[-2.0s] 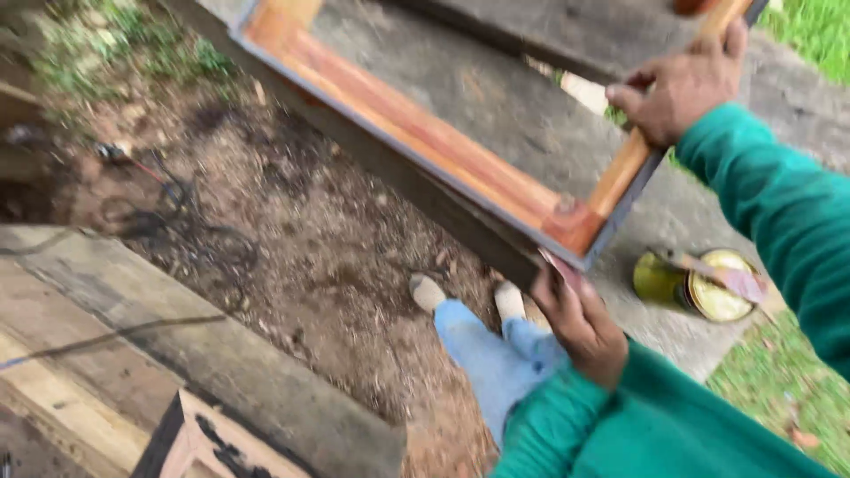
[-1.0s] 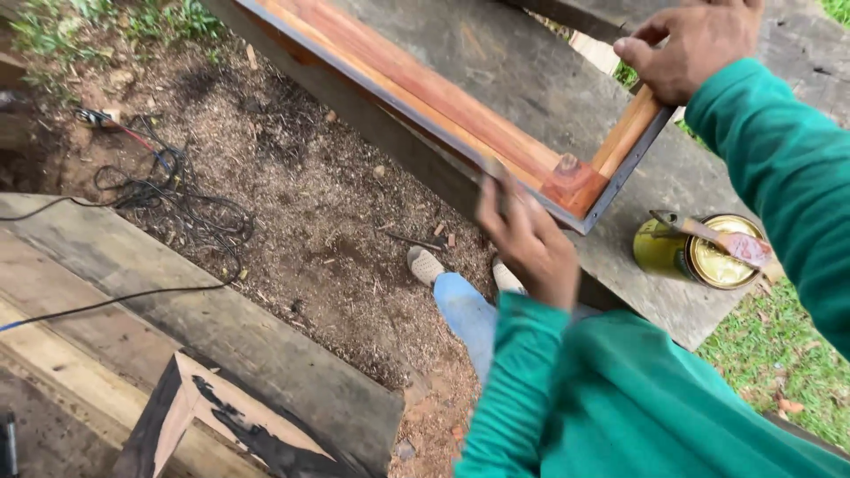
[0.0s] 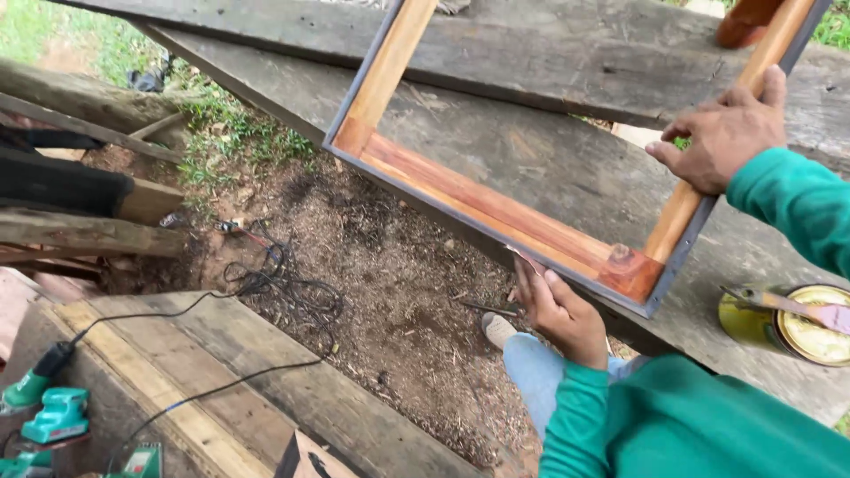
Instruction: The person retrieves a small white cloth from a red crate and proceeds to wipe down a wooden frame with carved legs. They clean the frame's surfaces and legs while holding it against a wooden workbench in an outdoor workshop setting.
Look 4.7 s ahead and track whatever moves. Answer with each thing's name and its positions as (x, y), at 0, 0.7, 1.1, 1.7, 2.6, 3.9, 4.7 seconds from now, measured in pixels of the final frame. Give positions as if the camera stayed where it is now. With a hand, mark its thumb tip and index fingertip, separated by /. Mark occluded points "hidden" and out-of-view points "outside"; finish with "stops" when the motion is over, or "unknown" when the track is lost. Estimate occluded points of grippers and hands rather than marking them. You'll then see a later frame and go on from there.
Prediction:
wooden frame with carved legs: (491, 210) (500, 214) (497, 229) (511, 233) (492, 203) (487, 196) (441, 183)
small white folded cloth or sandpaper: (526, 259) (348, 157) (329, 152) (349, 159) (384, 166) (460, 263) (403, 254)
left hand: (532, 263)/(509, 242) (366, 163)/(352, 151) (355, 167)/(343, 156) (366, 164)/(358, 152) (411, 191)/(397, 174) (451, 274)/(454, 262) (401, 256)/(405, 256)
right hand: (653, 152)/(673, 139) (656, 152)/(682, 139) (652, 175)/(667, 142) (665, 179)/(686, 143) (656, 161)/(678, 138) (561, 290)/(575, 215) (668, 112)/(615, 114)

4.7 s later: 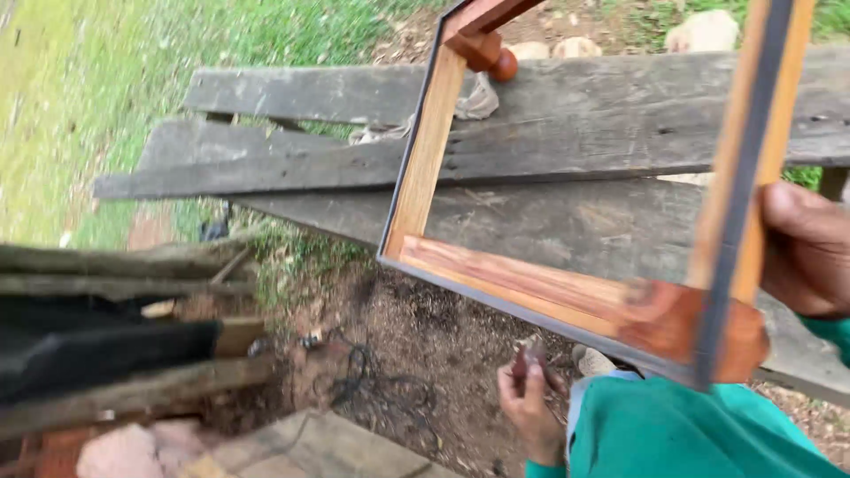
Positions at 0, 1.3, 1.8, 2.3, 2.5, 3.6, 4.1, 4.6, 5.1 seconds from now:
wooden frame with carved legs: (558, 285) (409, 56) (370, 145) (341, 160) (343, 140) (456, 12) (371, 63) (454, 3) outside
small white folded cloth or sandpaper: (531, 356) (252, 270) (242, 247) (179, 254) (181, 246) outside outside outside (333, 50)
left hand: (531, 359)/(533, 357) (284, 298)/(257, 275) (260, 286)/(246, 256) (200, 292)/(186, 260) (202, 285)/(183, 252) outside outside (378, 20)/outside (321, 128)/(335, 60)
right hand: (795, 178)/(725, 185) (351, 163)/(315, 128) unknown

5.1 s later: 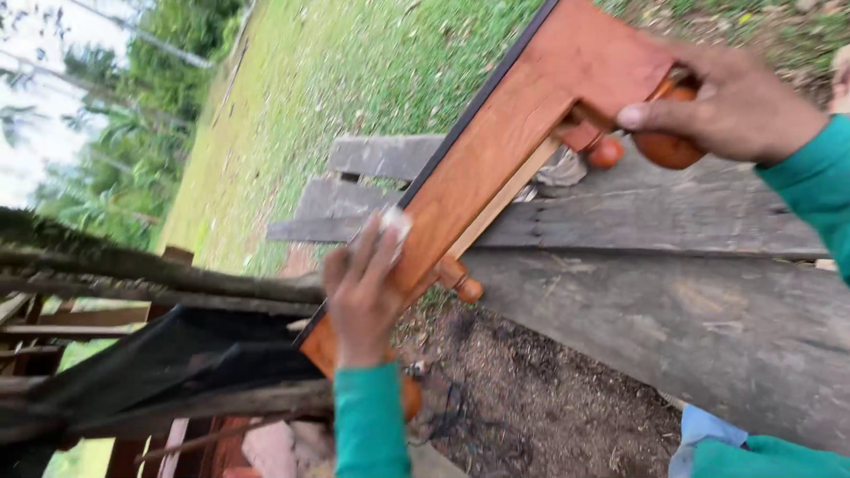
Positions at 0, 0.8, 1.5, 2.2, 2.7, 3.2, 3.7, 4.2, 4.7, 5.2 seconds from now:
wooden frame with carved legs: (478, 166) (461, 212) (461, 185) (431, 230) (440, 206) (458, 180) (453, 201) (455, 184) (451, 193) (445, 197)
small white folded cloth or sandpaper: (394, 223) (296, 370) (407, 233) (507, 124) (491, 170) (373, 265) (320, 341) (335, 325) (383, 283) (391, 278)
left hand: (387, 272)/(393, 235) (301, 390)/(303, 357) (401, 279)/(401, 247) (488, 189)/(497, 138) (503, 235)/(490, 189) (411, 309)/(387, 267) (414, 298)/(398, 251) (365, 355)/(339, 314) (411, 319)/(389, 281) (410, 308)/(402, 271)
right hand: (625, 131)/(627, 56) (622, 132)/(614, 92) (634, 119)/(630, 60) (629, 130)/(624, 56) (619, 136)/(621, 55) (614, 143)/(613, 67) (608, 146)/(602, 91) (616, 134)/(613, 89) (609, 146)/(608, 69) (607, 152)/(610, 76)

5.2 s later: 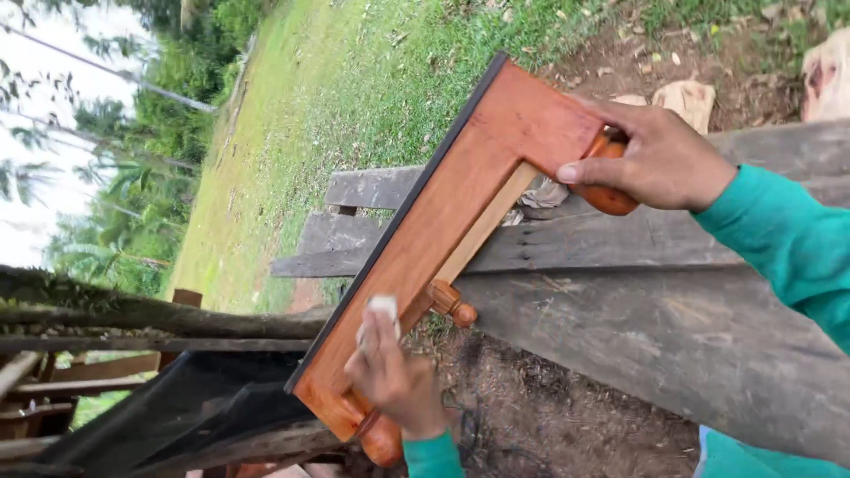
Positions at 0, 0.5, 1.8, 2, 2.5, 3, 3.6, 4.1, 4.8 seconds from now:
wooden frame with carved legs: (428, 232) (431, 211) (395, 275) (390, 296) (431, 246) (432, 245) (405, 257) (393, 264) (431, 228)
small white folded cloth or sandpaper: (382, 312) (426, 233) (458, 188) (438, 219) (408, 219) (417, 225) (469, 152) (467, 137) (347, 318)
left hand: (403, 341)/(392, 305) (433, 275)/(427, 231) (446, 238)/(454, 189) (448, 250)/(437, 214) (416, 238)/(403, 213) (411, 245)/(414, 221) (455, 179)/(461, 152) (461, 172)/(464, 141) (338, 347)/(346, 317)
right hand: (573, 181)/(570, 111) (570, 182)/(568, 111) (567, 187)/(570, 112) (563, 200)/(566, 124) (570, 196)/(567, 119) (566, 192)/(565, 115) (568, 189)/(565, 111) (566, 182)/(566, 111) (571, 181)/(560, 117)

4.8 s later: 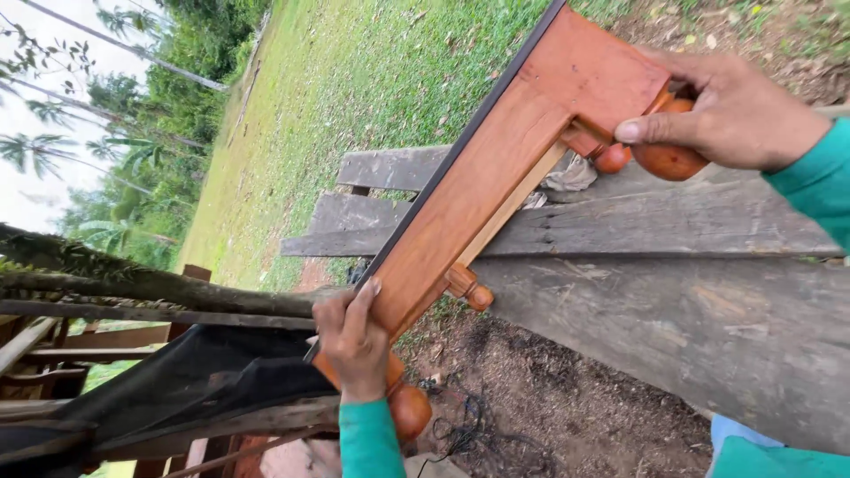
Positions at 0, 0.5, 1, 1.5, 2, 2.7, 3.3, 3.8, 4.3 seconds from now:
wooden frame with carved legs: (465, 193) (427, 225) (430, 215) (436, 206) (451, 200) (454, 208) (446, 219) (456, 205) (447, 221)
small white folded cloth or sandpaper: (373, 285) (522, 86) (512, 117) (513, 142) (490, 199) (490, 253) (555, 141) (556, 144) (548, 144)
left hand: (362, 316)/(372, 284) (510, 120)/(518, 89) (496, 163)/(521, 115) (494, 182)/(520, 129) (484, 220)/(484, 201) (478, 255)/(484, 234) (541, 150)/(533, 139) (539, 148)/(537, 157) (536, 148)/(532, 142)
right hand: (626, 141)/(616, 70) (623, 129)/(614, 57) (628, 135)/(624, 53) (624, 137)/(627, 52) (613, 136)/(610, 55) (614, 139)/(614, 58) (608, 138)/(605, 62) (621, 125)/(625, 51) (612, 136)/(611, 56)

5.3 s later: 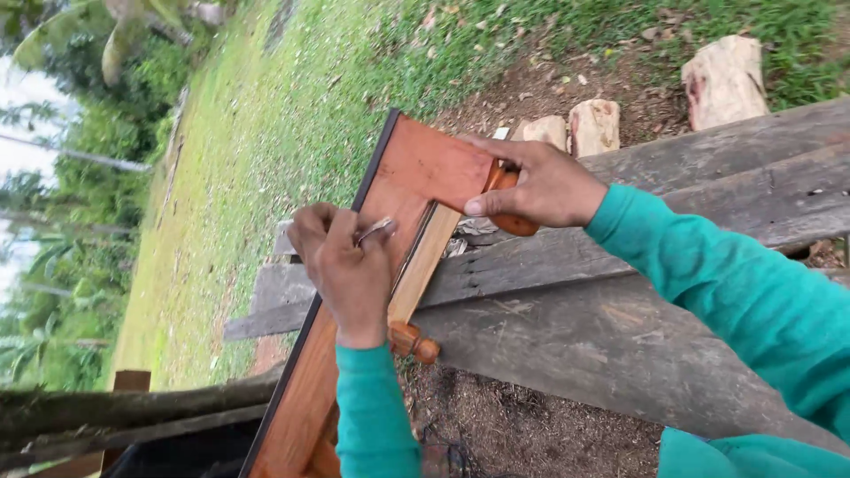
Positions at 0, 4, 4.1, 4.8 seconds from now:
wooden frame with carved legs: (385, 266) (355, 295) (340, 305) (329, 333)
small white folded cloth or sandpaper: (377, 228) (317, 388) (291, 433) (311, 464)
left hand: (396, 212)/(378, 222) (316, 383)/(310, 404) (296, 413)/(293, 441) (308, 448)/outside
right hand: (479, 212)/(469, 141) (400, 277)/(323, 242) (391, 279)/(314, 255) (381, 296)/(327, 277)

